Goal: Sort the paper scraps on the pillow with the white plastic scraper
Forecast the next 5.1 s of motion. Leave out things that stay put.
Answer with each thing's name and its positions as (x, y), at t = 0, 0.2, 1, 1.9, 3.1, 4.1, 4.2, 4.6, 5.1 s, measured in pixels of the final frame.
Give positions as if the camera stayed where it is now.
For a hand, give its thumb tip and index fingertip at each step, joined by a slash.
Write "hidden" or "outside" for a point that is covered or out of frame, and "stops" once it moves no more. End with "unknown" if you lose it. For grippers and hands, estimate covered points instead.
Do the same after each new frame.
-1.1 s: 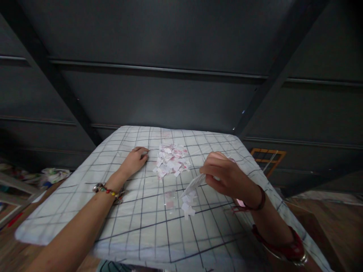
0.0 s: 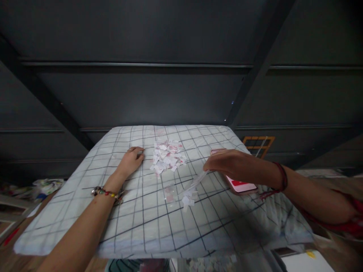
white plastic scraper: (196, 183) (198, 185) (206, 184) (193, 157) (187, 168) (183, 160) (183, 159) (174, 159) (180, 164)
small pile of white paper scraps: (189, 198) (189, 199) (194, 204) (197, 206) stops
right hand: (213, 166)/(206, 174) (219, 166)/(207, 175) (222, 171)/(210, 179) (209, 151)/(195, 151) (207, 159)/(194, 163) (201, 155)/(189, 156) (201, 153)/(189, 155) (192, 154)/(181, 155) (196, 156)/(184, 159)

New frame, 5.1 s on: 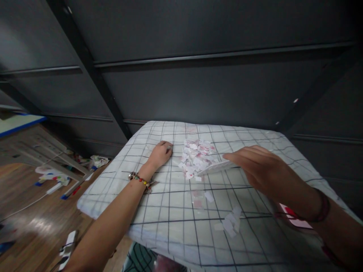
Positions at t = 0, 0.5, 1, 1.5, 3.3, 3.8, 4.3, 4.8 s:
white plastic scraper: (217, 167) (217, 168) (217, 167) (226, 169) (243, 192) (261, 154) (286, 208) (281, 157)
right hand: (240, 161)/(222, 162) (246, 167)/(222, 167) (248, 165)/(226, 163) (256, 165)/(236, 167) (261, 171)/(250, 183) (294, 145)/(284, 146) (284, 178)/(286, 187) (298, 136)/(291, 141)

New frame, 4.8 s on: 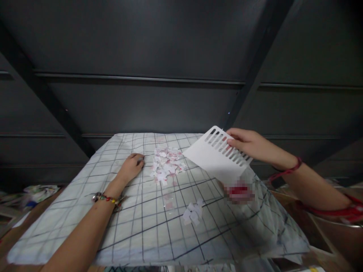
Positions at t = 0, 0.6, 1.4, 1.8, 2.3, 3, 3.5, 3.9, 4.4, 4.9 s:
white plastic scraper: (218, 156) (188, 167) (186, 169) (184, 171) (181, 171) (181, 170) (183, 174) (185, 169) (187, 168) (181, 169)
right hand: (223, 141)/(222, 144) (205, 159)/(196, 163) (205, 164)/(196, 169) (203, 167)/(193, 170) (199, 167)/(191, 171) (199, 166)/(192, 170) (201, 169)/(191, 172) (203, 165)/(194, 168) (205, 165)/(196, 167) (200, 165)/(191, 169)

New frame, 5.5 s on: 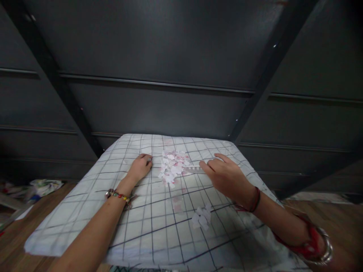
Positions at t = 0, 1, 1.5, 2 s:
right hand: (212, 167)/(202, 168) (213, 167)/(203, 168) (219, 170)/(209, 171) (218, 170)/(206, 170)

